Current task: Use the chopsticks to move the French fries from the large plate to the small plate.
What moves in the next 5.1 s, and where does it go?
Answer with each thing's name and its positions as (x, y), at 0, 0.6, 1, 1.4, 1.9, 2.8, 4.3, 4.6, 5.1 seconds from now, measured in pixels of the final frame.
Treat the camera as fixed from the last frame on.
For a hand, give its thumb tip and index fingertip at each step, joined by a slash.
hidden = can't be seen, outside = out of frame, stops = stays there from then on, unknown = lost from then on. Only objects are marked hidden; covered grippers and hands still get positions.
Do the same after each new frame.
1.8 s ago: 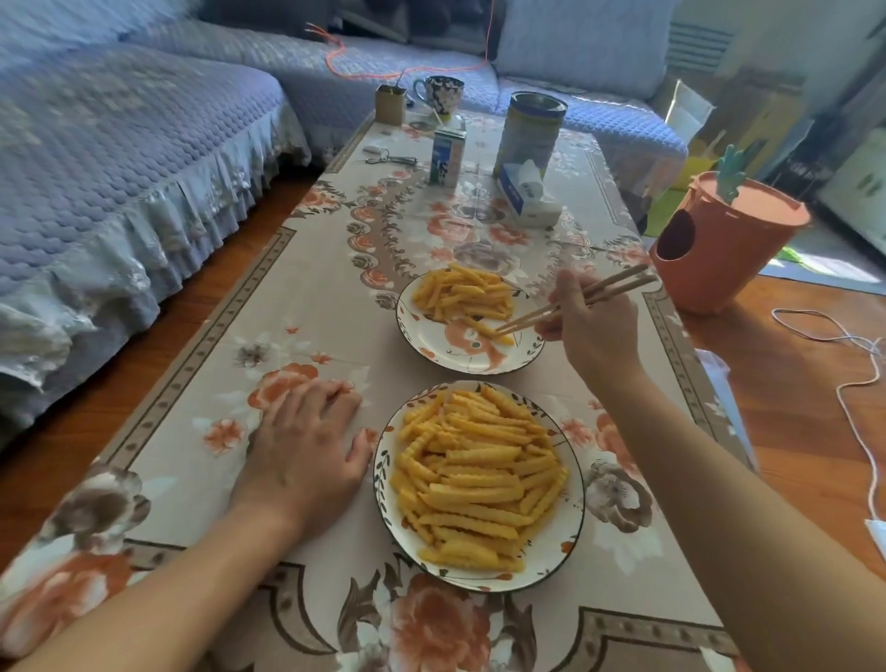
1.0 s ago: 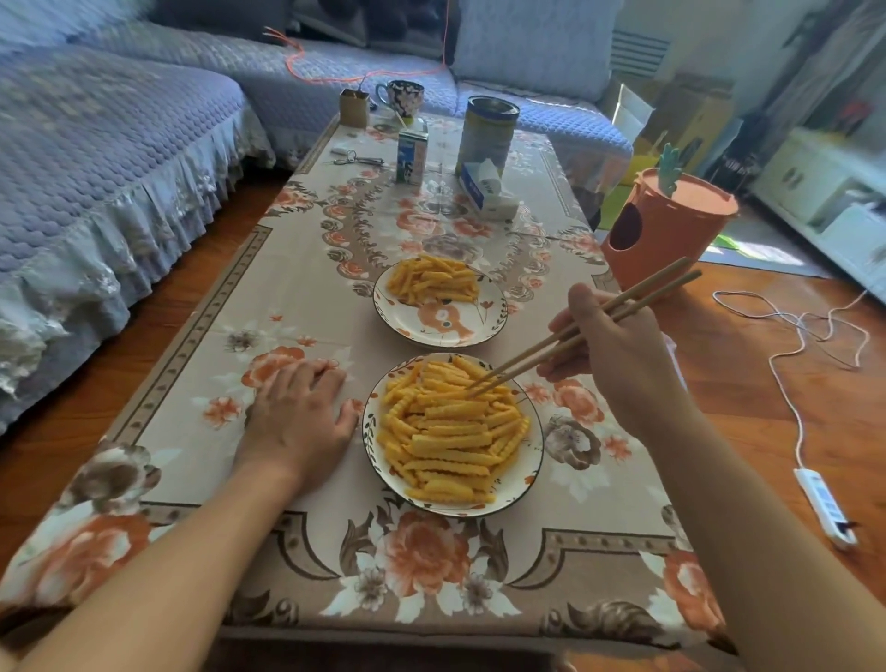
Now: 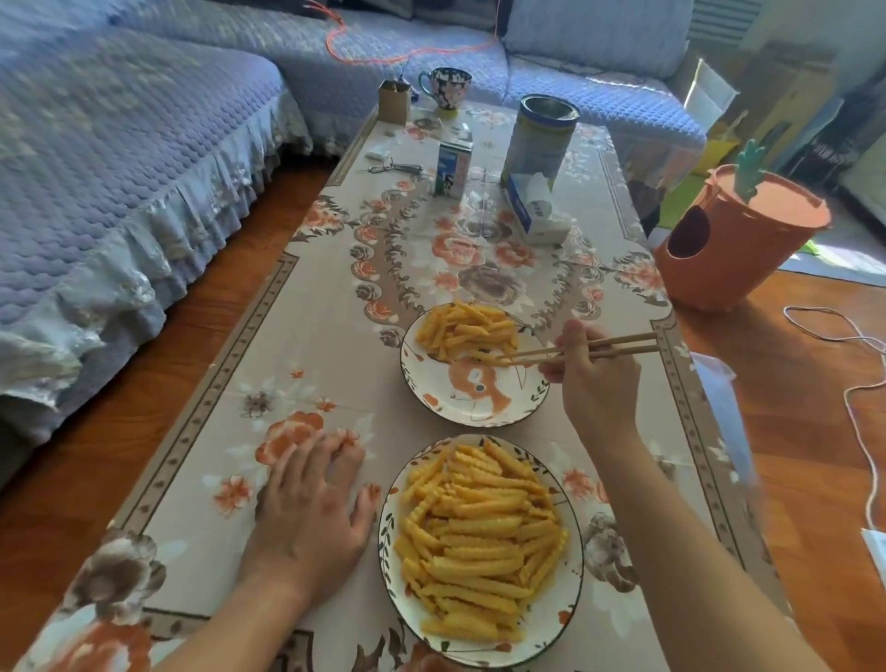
pair of wooden chopsticks: (570, 352) (582, 367) (673, 423) (639, 455) (568, 349) (741, 431) (565, 369) (574, 384) (569, 381)
crinkle-cut French fry: (487, 359) (500, 383) (525, 429) (511, 475) hidden hidden hidden hidden hidden
crinkle-cut French fry: hidden hidden hidden hidden hidden hidden (487, 394) (443, 432) (433, 463)
right hand: (575, 317)/(555, 341) (581, 330)/(557, 359) (683, 379)/(636, 410) (636, 409)/(603, 441) (562, 319)/(543, 336) (783, 375)/(701, 409) (558, 334)/(537, 364) (564, 340)/(541, 383) (548, 345)/(534, 375)

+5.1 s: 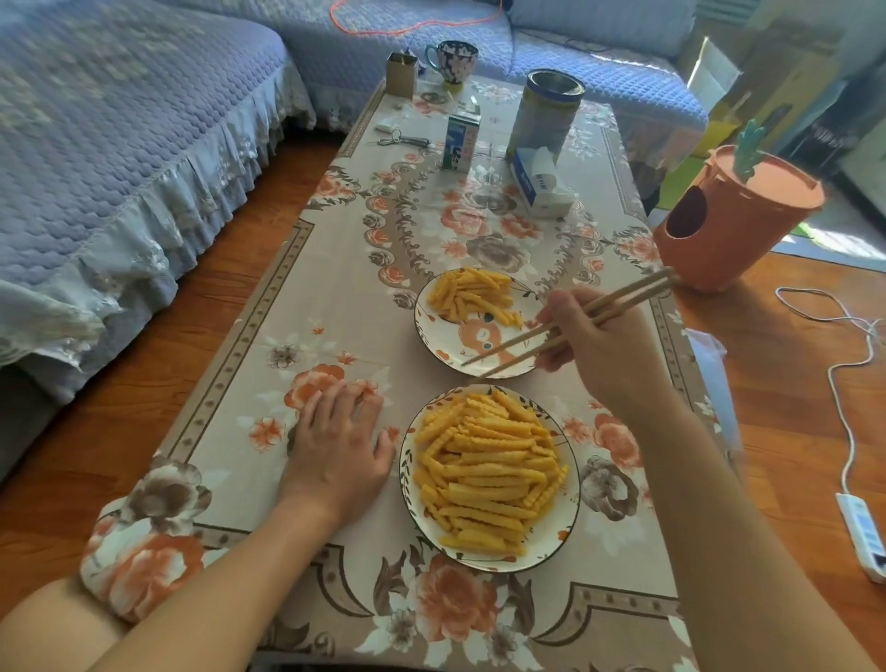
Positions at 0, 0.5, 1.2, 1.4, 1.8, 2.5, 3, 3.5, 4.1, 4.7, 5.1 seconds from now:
pair of wooden chopsticks: (573, 324) (548, 296) (693, 385) (694, 412) (702, 402) (584, 300) (712, 418) (723, 387) (555, 296) (574, 308) (609, 310)
crinkle-cut French fry: hidden (492, 308) (541, 403) (555, 440) (552, 440) hidden hidden hidden hidden hidden hidden
short French fry: hidden hidden (521, 323) (521, 323) (521, 323) (513, 313) (580, 478) hidden hidden hidden hidden
short French fry: hidden hidden hidden hidden hidden hidden hidden hidden (492, 307) (500, 325) (516, 339)
right hand: (555, 292)/(542, 319) (543, 271)/(531, 288) (699, 341)/(659, 376) (698, 369)/(662, 403) (704, 358)/(672, 389) (583, 268)/(563, 291) (702, 369)/(675, 412) (714, 347)/(685, 375) (547, 265)/(538, 292) (571, 275)/(557, 295) (607, 277)/(584, 305)

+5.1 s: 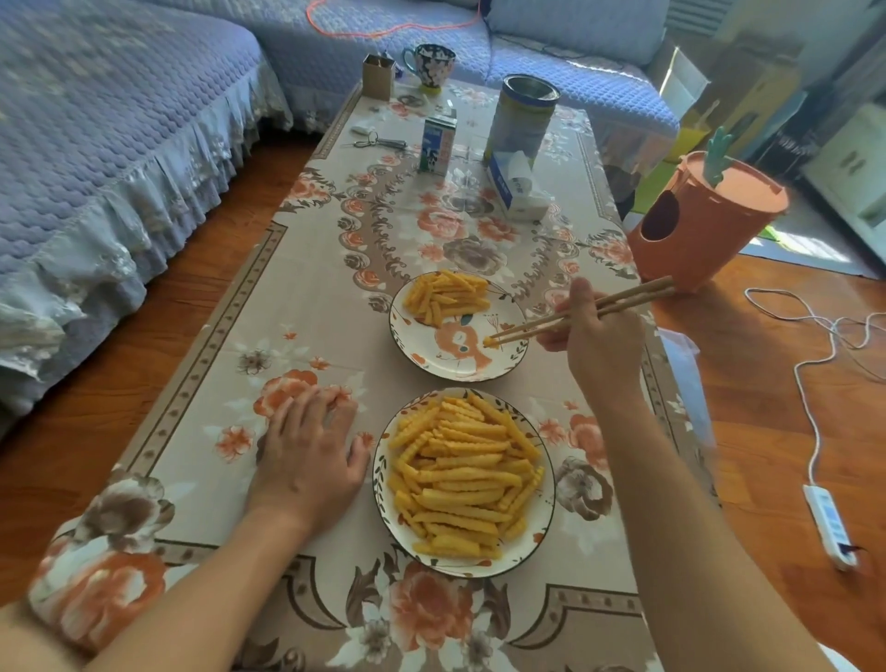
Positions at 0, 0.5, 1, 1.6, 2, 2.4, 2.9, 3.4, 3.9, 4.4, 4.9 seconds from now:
pair of wooden chopsticks: (581, 313) (649, 496) (618, 352) (512, 288) (663, 388) (644, 445) (564, 308) (502, 294) (656, 391) (635, 449) (534, 305)
short French fry: (491, 342) (519, 537) (508, 552) (508, 552) (508, 552) hidden hidden hidden hidden hidden hidden
crinkle-cut French fry: hidden hidden hidden (441, 310) (522, 450) (533, 511) (527, 512) (527, 512) hidden hidden hidden
crinkle-cut French fry: hidden hidden hidden hidden hidden hidden hidden (431, 316) (525, 460) (526, 516) (521, 533)
right hand: (579, 280)/(557, 308) (629, 451)/(615, 488) (613, 322)/(589, 342) (512, 257)/(490, 285) (648, 344)/(627, 384) (621, 406)/(615, 444) (557, 280)/(539, 303) (503, 262)/(481, 290) (652, 338)/(631, 385) (618, 405)/(611, 442) (533, 271)/(515, 298)

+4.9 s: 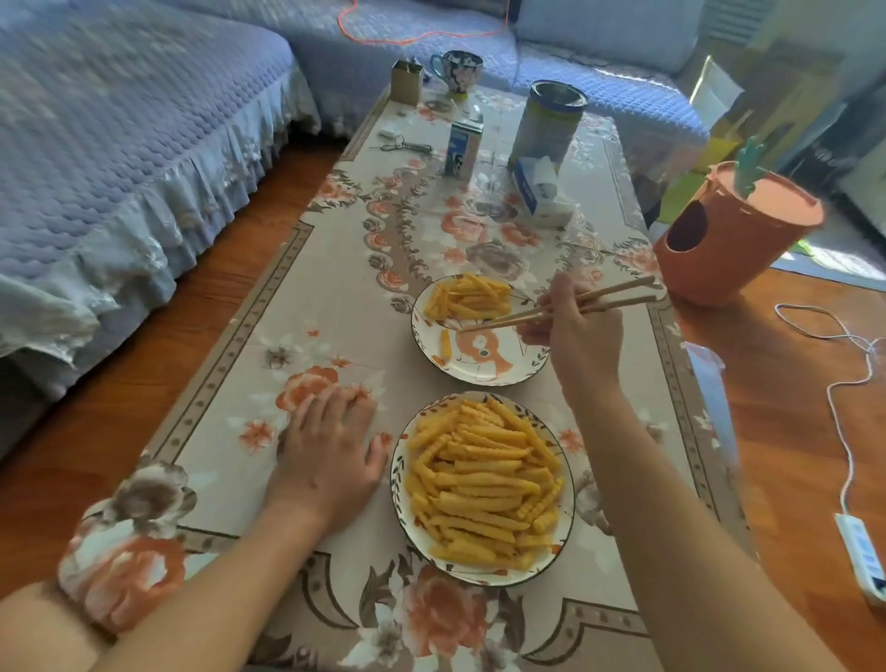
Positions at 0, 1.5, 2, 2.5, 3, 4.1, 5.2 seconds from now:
pair of wooden chopsticks: (558, 309) (606, 392) (498, 438) (531, 417) (515, 287) (551, 313) (508, 283)
crinkle-cut French fry: (444, 345) (443, 426) (422, 526) (419, 523) (419, 523) (419, 523) hidden
right hand: (558, 275)/(538, 302) (602, 349)/(571, 387) (477, 391)/(478, 440) (514, 368)/(505, 414) (507, 254)/(489, 286) (551, 275)/(524, 312) (506, 245)/(487, 277)

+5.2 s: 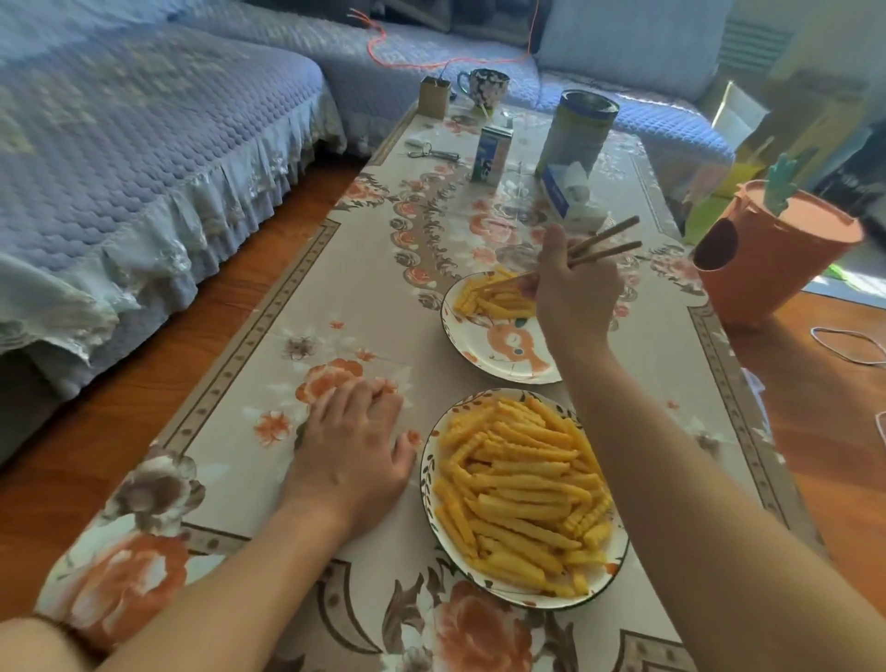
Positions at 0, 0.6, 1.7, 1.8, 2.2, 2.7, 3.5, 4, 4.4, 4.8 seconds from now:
pair of wooden chopsticks: (556, 263) (599, 244) (649, 277) (680, 267) (689, 355) (691, 303) (724, 307) (729, 384) (761, 373) (732, 395)
crinkle-cut French fry: hidden hidden (548, 324) (555, 324) (563, 474) hidden hidden hidden hidden hidden
crinkle-cut French fry: hidden hidden hidden hidden hidden (556, 372) (584, 385) (622, 477) (611, 473) (613, 477)
right hand: (555, 222)/(534, 256) (601, 207)/(579, 233) (653, 235)/(625, 276) (689, 216)/(650, 265) (662, 282)/(644, 355) (678, 259)/(651, 293) (718, 251)/(684, 304) (726, 325)/(704, 383) (749, 322)/(727, 371) (714, 342)/(701, 396)

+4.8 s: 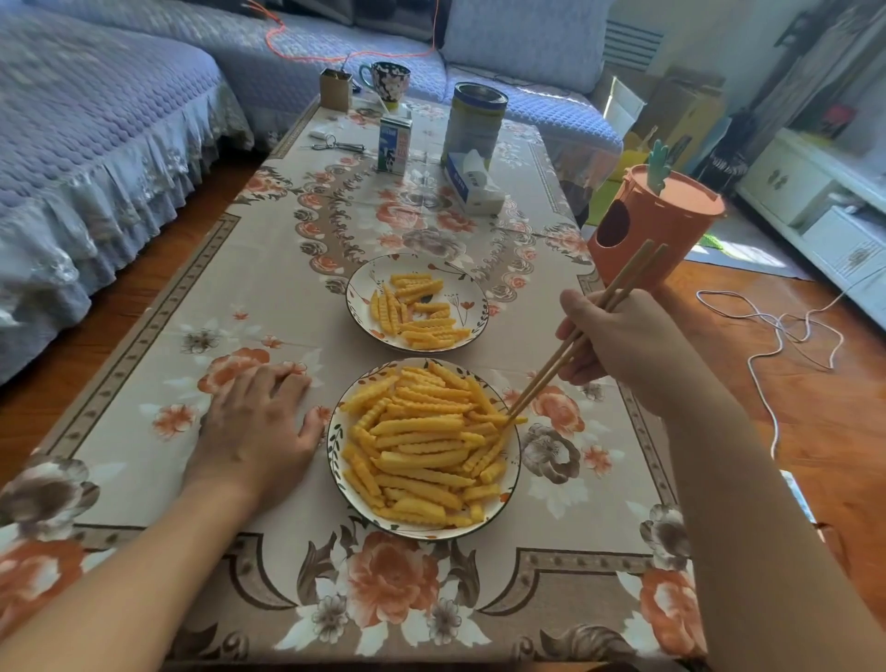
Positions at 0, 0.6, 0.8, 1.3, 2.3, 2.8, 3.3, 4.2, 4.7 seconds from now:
pair of wooden chopsticks: (581, 334) (604, 324) (611, 299) (506, 276) (558, 279) (500, 279) (484, 291) (474, 271) (443, 271)
crinkle-cut French fry: (498, 418) (485, 404) (484, 401) hidden hidden hidden hidden hidden hidden
crinkle-cut French fry: hidden hidden hidden (433, 339) (433, 339) (427, 341) (376, 395) hidden hidden
right hand: (564, 291)/(560, 339) (602, 271)/(581, 321) (607, 253)/(582, 293) (492, 241)/(481, 278) (554, 245)/(539, 278) (484, 246)/(479, 281) (475, 234)/(462, 293) (460, 238)/(452, 269) (436, 237)/(422, 268)

